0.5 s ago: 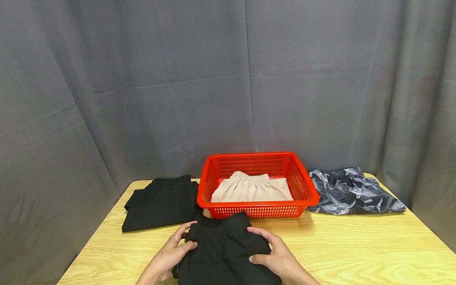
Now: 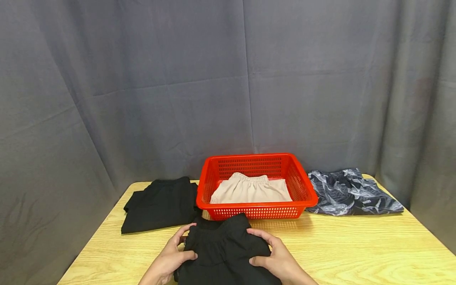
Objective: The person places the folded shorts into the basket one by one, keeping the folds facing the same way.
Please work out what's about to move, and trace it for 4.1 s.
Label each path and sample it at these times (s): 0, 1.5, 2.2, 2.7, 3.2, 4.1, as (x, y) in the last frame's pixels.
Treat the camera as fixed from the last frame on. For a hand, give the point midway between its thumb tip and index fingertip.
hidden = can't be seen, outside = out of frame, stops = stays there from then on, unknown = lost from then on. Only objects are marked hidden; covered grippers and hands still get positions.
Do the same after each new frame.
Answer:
folded black shorts: (224, 255) (233, 254) (240, 246) (247, 235) (253, 227) (258, 207)
left hand: (200, 235) (204, 232) (211, 221) (215, 212) (221, 203) (227, 185)
right hand: (247, 239) (257, 238) (267, 229) (274, 218) (279, 209) (286, 191)

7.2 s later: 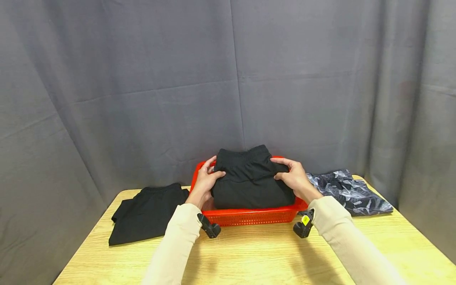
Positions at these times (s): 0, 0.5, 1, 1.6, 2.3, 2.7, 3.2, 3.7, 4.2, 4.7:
folded black shorts: (250, 179) (250, 185) (249, 187) (249, 188) (249, 189) (249, 189) (249, 190) (250, 191) stops
left hand: (223, 164) (224, 171) (224, 175) (224, 178) (224, 179) (223, 180) stops
right hand: (272, 167) (269, 172) (268, 177) (269, 180) (269, 181) (268, 181) (268, 183) (270, 184) (272, 182) (267, 180)

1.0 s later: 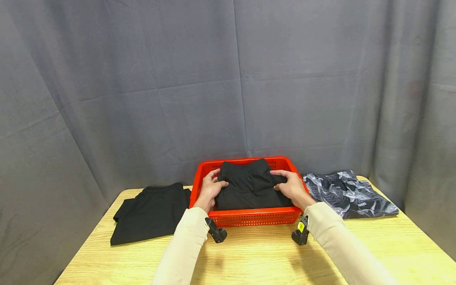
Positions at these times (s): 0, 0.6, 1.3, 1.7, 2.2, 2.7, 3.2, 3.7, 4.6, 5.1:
left hand: (226, 175) (226, 178) (226, 179) (225, 180) (225, 181) (225, 182) (224, 181) (222, 181) (209, 180) (193, 177)
right hand: (271, 178) (272, 181) (271, 181) (271, 181) (271, 183) (272, 184) (274, 182) (269, 180) (252, 177) (234, 179)

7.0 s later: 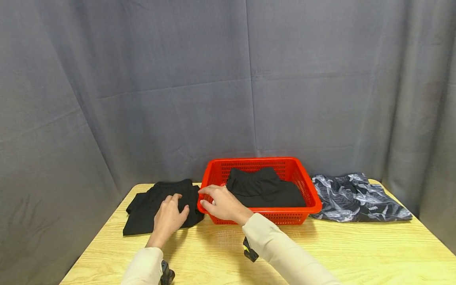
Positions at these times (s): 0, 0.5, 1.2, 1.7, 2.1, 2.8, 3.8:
folded black shorts: (162, 205) (162, 205) (162, 205) (164, 205) (163, 205) (163, 212) (165, 238)
left hand: (188, 198) (191, 207) (192, 213) (185, 214) (185, 214) (182, 223) (183, 256)

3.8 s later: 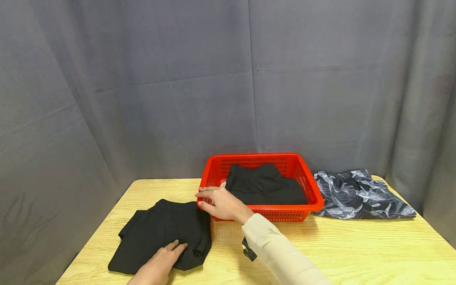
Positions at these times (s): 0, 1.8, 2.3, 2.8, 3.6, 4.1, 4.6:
folded black shorts: (165, 236) (176, 253) stops
left hand: (183, 253) (199, 273) (195, 264) (192, 240) (163, 220) (153, 220) (149, 227)
right hand: (201, 196) (201, 196) (199, 193) (205, 196) (220, 208) (224, 221) (225, 233)

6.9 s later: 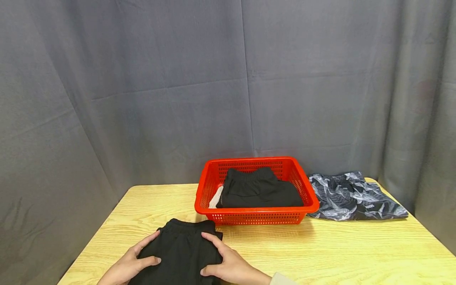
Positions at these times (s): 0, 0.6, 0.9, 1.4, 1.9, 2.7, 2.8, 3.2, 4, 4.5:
folded black shorts: (180, 258) (181, 258) (178, 258) (173, 255) (173, 249) (199, 234) (203, 232) (216, 226) (236, 213) (243, 202)
left hand: (165, 239) (165, 242) (161, 242) (154, 241) (152, 234) (176, 218) (180, 216) (192, 209) (208, 196) (217, 187)
right hand: (204, 245) (205, 250) (204, 249) (199, 249) (201, 240) (226, 219) (230, 217) (243, 212) (260, 198) (268, 188)

